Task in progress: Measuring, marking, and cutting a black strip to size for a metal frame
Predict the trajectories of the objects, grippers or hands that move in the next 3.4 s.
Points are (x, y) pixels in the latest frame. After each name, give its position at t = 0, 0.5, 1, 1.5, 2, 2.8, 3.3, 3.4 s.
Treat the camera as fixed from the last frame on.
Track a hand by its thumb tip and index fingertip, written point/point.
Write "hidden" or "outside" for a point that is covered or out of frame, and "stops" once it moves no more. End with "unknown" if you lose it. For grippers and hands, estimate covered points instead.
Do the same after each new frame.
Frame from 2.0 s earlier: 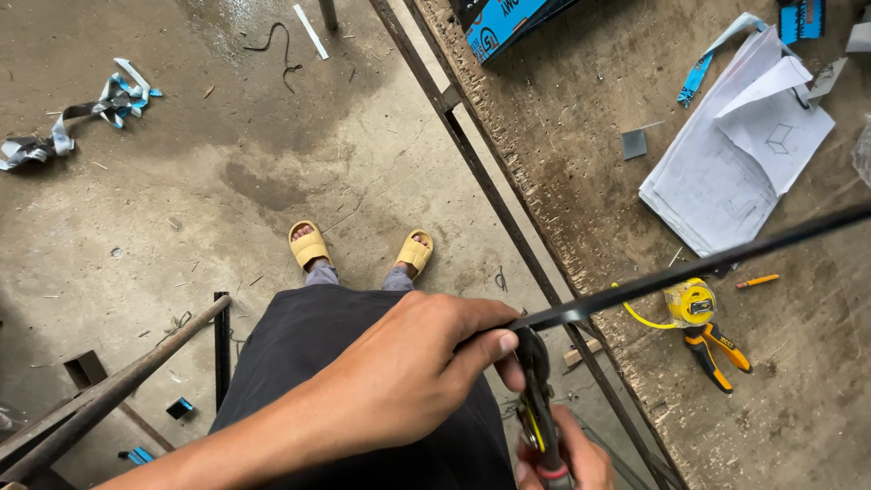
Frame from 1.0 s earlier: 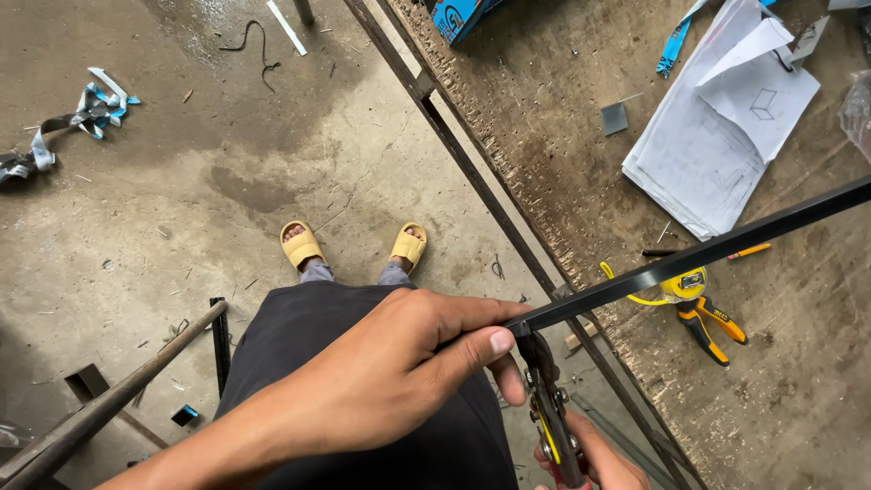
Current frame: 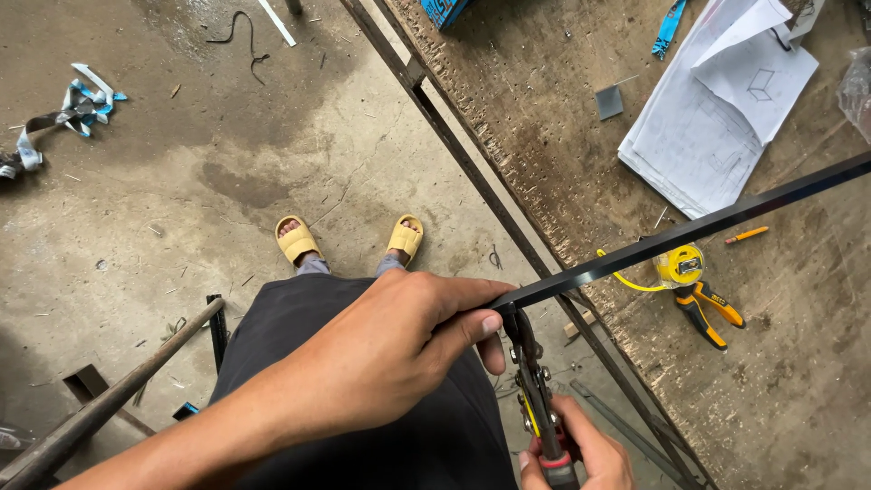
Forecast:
long thin black strip: (680, 235) (687, 238) (733, 235) (856, 147) outside outside outside outside
red-handled tin snips: (539, 402) (538, 407) (544, 414) (639, 378) (749, 396) stops
left hand: (500, 317)/(518, 339) (501, 318)/(544, 313) (533, 328)/(545, 352) (661, 229)/(672, 215) (790, 305)/(767, 338) outside outside outside
right hand: (526, 457)/(532, 404) (528, 473)/(535, 411) (531, 462)/(546, 427) (617, 420)/(641, 377) outside outside outside outside

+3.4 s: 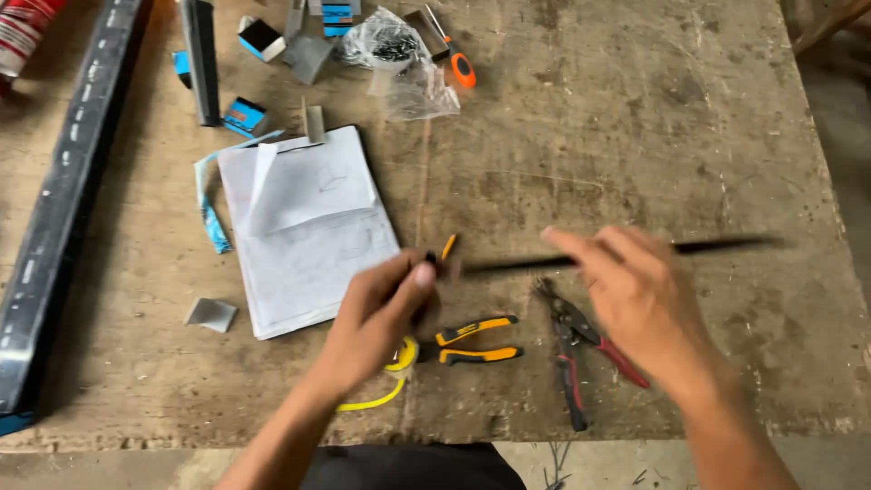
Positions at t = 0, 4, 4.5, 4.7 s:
long thin black strip: (599, 257) outside outside outside

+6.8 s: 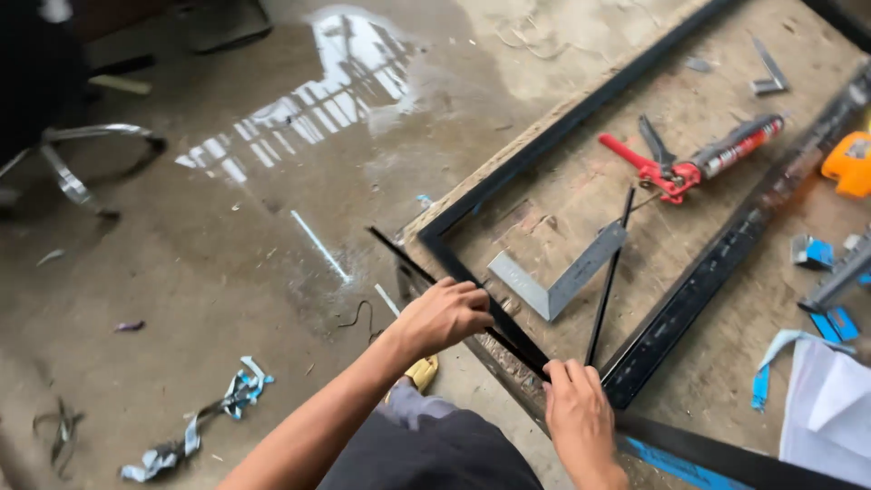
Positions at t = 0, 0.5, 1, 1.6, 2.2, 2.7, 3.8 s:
long thin black strip: (463, 302) (499, 319) (490, 325) (486, 302) (486, 311) (488, 319) (490, 320)
left hand: (494, 331)/(491, 327) (508, 324)/(514, 325) (495, 319)/(498, 325) (489, 316)/(509, 320) (486, 316)/(512, 318) (495, 314)/(502, 319) (495, 312)/(498, 319)
right hand: (547, 390)/(548, 377) (580, 397)/(578, 383) (579, 402)/(573, 393) (543, 378)/(558, 353) (495, 380)/(563, 380) (483, 374)/(559, 370) (484, 380)/(558, 370)

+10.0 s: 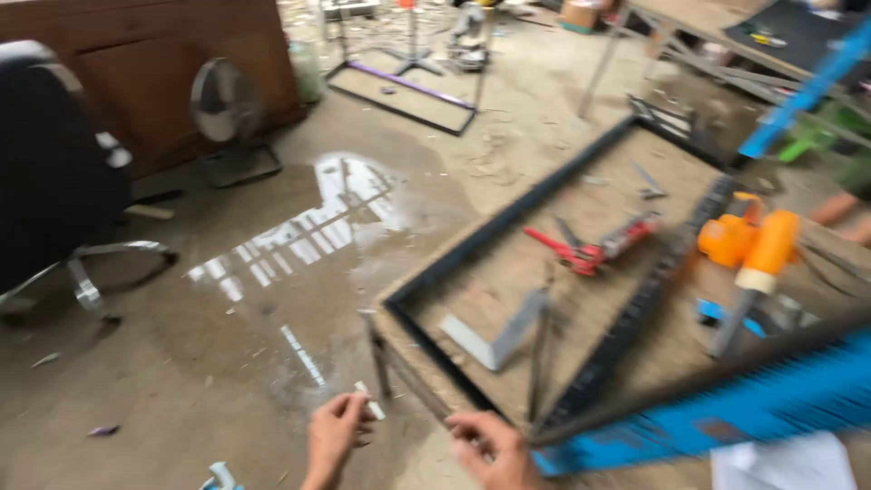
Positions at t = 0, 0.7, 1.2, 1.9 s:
long thin black strip: hidden hidden (392, 130) (474, 87)
red caulking gun: (596, 250) (596, 250) (596, 250) (610, 223)

